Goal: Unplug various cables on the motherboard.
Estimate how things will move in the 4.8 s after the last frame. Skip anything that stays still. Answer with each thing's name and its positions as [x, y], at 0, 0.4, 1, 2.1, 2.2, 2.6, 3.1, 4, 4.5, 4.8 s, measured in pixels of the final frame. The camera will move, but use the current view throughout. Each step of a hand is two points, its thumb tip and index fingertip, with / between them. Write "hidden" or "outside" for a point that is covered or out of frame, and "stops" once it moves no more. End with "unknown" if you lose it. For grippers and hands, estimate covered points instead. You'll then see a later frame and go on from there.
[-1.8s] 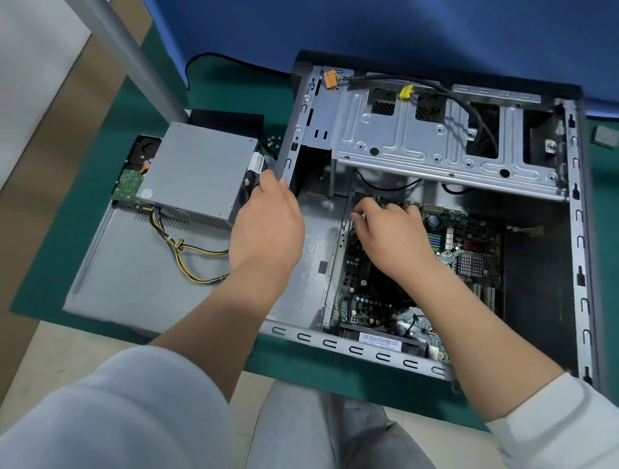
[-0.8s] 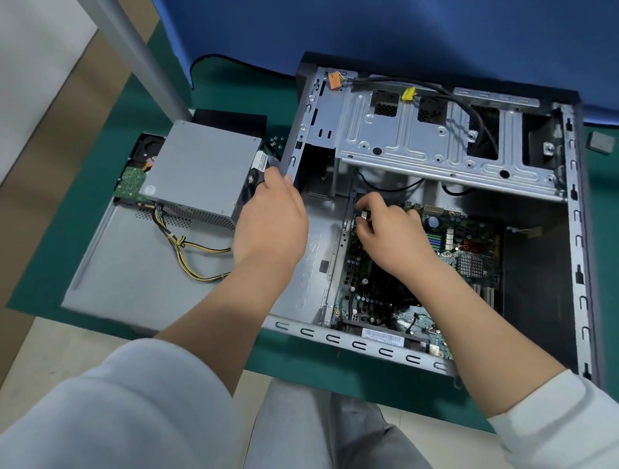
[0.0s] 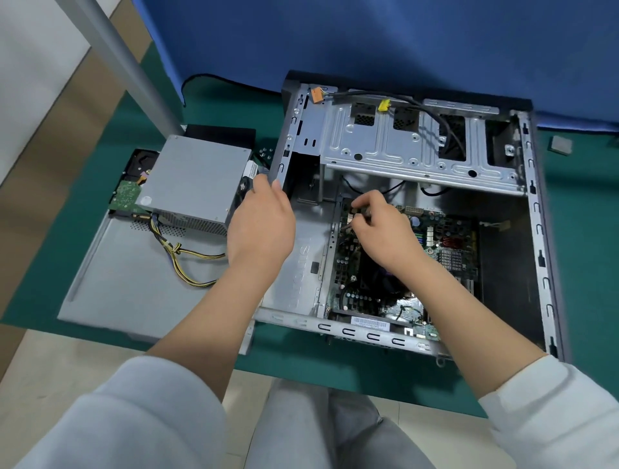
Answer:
slim silver screwdriver: [360, 213] [396, 218] [399, 215] [399, 203] [408, 177] [371, 102] [371, 107] [380, 150] [371, 166] hidden
small silver screw: hidden hidden hidden [349, 212] [347, 195] [249, 117] hidden hidden hidden hidden
left hand: [271, 180]/[265, 185] [320, 210]/[333, 194] [329, 230]/[343, 233] [347, 212]/[348, 213] [343, 194]/[343, 193] [244, 115]/[245, 116] [260, 158]/[250, 149] [241, 174]/[240, 149] [243, 197]/[232, 164] [161, 221]/[134, 203]
right hand: [357, 213]/[352, 206] [403, 210]/[396, 204] [407, 209]/[400, 205] [408, 195]/[399, 197] [405, 172]/[403, 171] [382, 77]/[384, 98] [381, 81]/[384, 106] [375, 155]/[373, 145] [378, 159]/[374, 157] [335, 164]/[321, 159]

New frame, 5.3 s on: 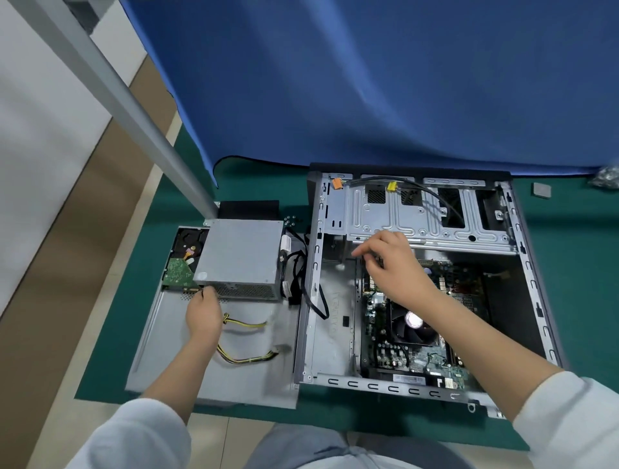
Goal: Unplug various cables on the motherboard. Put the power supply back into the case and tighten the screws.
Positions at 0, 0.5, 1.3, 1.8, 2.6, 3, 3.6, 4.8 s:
grey metal power supply with cables: [241, 257] [248, 260] [331, 208] [421, 252] [420, 261] [419, 274] [436, 293] [436, 307]
left hand: [208, 293]/[218, 304] [224, 232]/[231, 258] [227, 145]/[226, 187] [393, 192]/[385, 218] [404, 236]/[373, 231] [386, 271]/[356, 256] [360, 279]/[375, 266] [428, 311]/[392, 266]
right hand: [366, 254]/[351, 255] [384, 245]/[366, 247] [403, 205]/[367, 191] [486, 197]/[447, 255] [462, 307]/[479, 230] [462, 320]/[476, 231] [453, 322]/[479, 241] [394, 250]/[397, 237]

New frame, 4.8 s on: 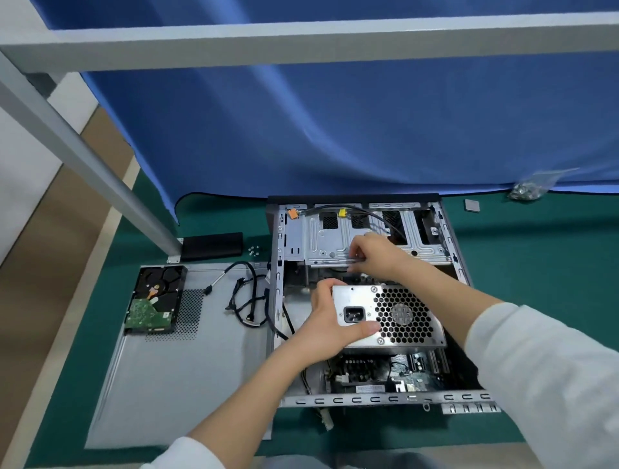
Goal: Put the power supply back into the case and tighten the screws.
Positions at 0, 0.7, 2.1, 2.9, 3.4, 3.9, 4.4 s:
slim silver screwdriver: [353, 261] [424, 257] [396, 270] [384, 262] [387, 264] [384, 266] hidden
left hand: [377, 321]/[344, 285] [372, 283]/[376, 282] [364, 281]/[371, 279] [378, 290]/[377, 279] [386, 286]/[377, 280] [382, 285]/[377, 284] [368, 287]/[364, 303]
right hand: [348, 270]/[350, 257] [403, 263]/[408, 259] [380, 269]/[390, 277] [367, 256]/[374, 259] [382, 250]/[375, 242] [374, 254]/[371, 251] [373, 260]/[367, 253]

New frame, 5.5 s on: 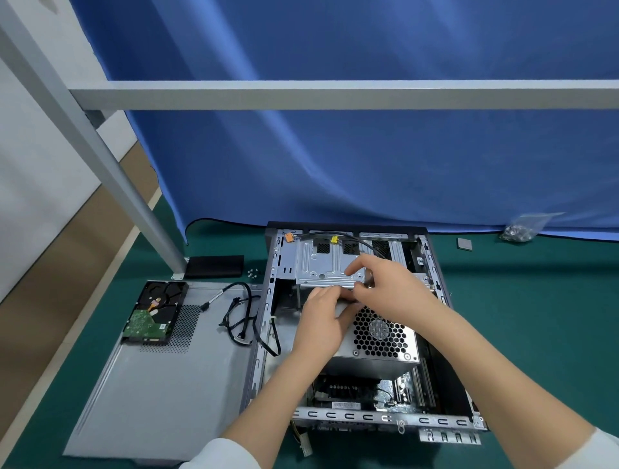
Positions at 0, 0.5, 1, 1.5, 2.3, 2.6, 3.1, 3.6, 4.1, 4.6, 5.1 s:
slim silver screwdriver: [367, 278] [368, 276] [366, 265] [318, 263] hidden hidden [317, 260] [390, 285] [429, 290] [430, 294] [421, 287]
small silver screw: hidden hidden [352, 291] [250, 264] hidden hidden hidden hidden hidden hidden hidden
left hand: [359, 299]/[356, 300] [360, 300]/[358, 297] [351, 292]/[350, 294] [244, 263]/[247, 263] [240, 275]/[244, 275] [241, 275]/[241, 276] [250, 260]/[253, 258] [350, 292]/[353, 293] [379, 297]/[372, 302] stops
right hand: [355, 282]/[343, 274] [352, 286]/[347, 275] [357, 255]/[348, 266] [311, 269]/[313, 268] [314, 275]/[311, 270] [315, 275]/[312, 271] [308, 269]/[308, 265] [382, 284]/[368, 282] [421, 280]/[418, 305] [419, 286]/[417, 304] [407, 282]/[412, 294]

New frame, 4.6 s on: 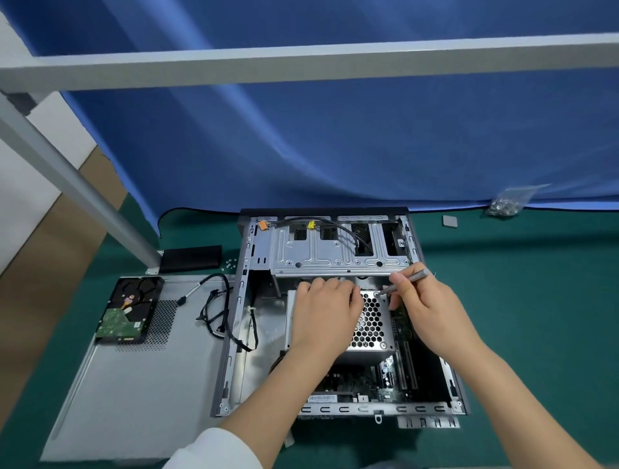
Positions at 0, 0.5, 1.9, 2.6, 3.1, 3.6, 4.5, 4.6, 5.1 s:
slim silver screwdriver: [405, 281] [397, 274] hidden hidden hidden [382, 262] stops
right hand: [393, 273]/[393, 293] [381, 270]/[387, 282] [368, 266]/[384, 269] [367, 254]/[361, 239] [374, 253]/[375, 251] [379, 258]/[374, 259] [380, 253]/[375, 254] [376, 253]/[376, 255] [382, 256]/[372, 254]

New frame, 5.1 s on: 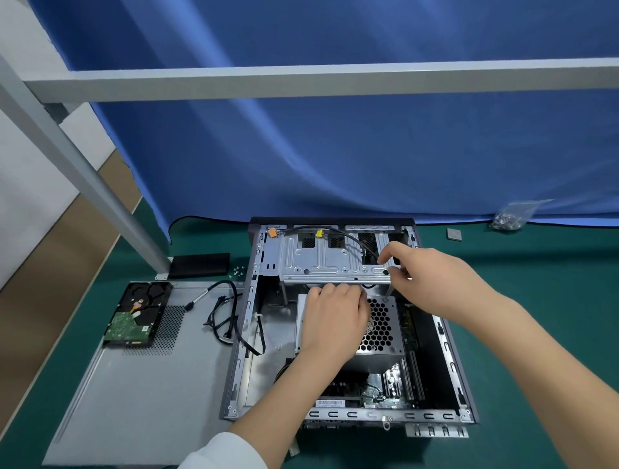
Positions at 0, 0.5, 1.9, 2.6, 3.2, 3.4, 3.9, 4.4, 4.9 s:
slim silver screwdriver: [395, 266] [402, 271] [404, 276] [350, 265] hidden hidden hidden hidden [353, 254]
small silver screw: hidden hidden hidden [289, 248] [224, 273] [235, 273] hidden hidden hidden
left hand: [362, 291]/[358, 298] [388, 292]/[385, 284] [389, 292]/[387, 287] [286, 253]/[289, 250] [221, 273]/[222, 273] [231, 272]/[233, 271] [230, 274]/[231, 277] [228, 263]/[231, 262] [287, 275]/[294, 265]
right hand: [391, 262]/[381, 259] [391, 269]/[377, 248] [377, 269]/[375, 276] [325, 263]/[326, 269] [301, 271]/[309, 261] [299, 271]/[309, 261] [304, 267]/[310, 259] [306, 266]/[310, 258] [333, 240]/[325, 253]

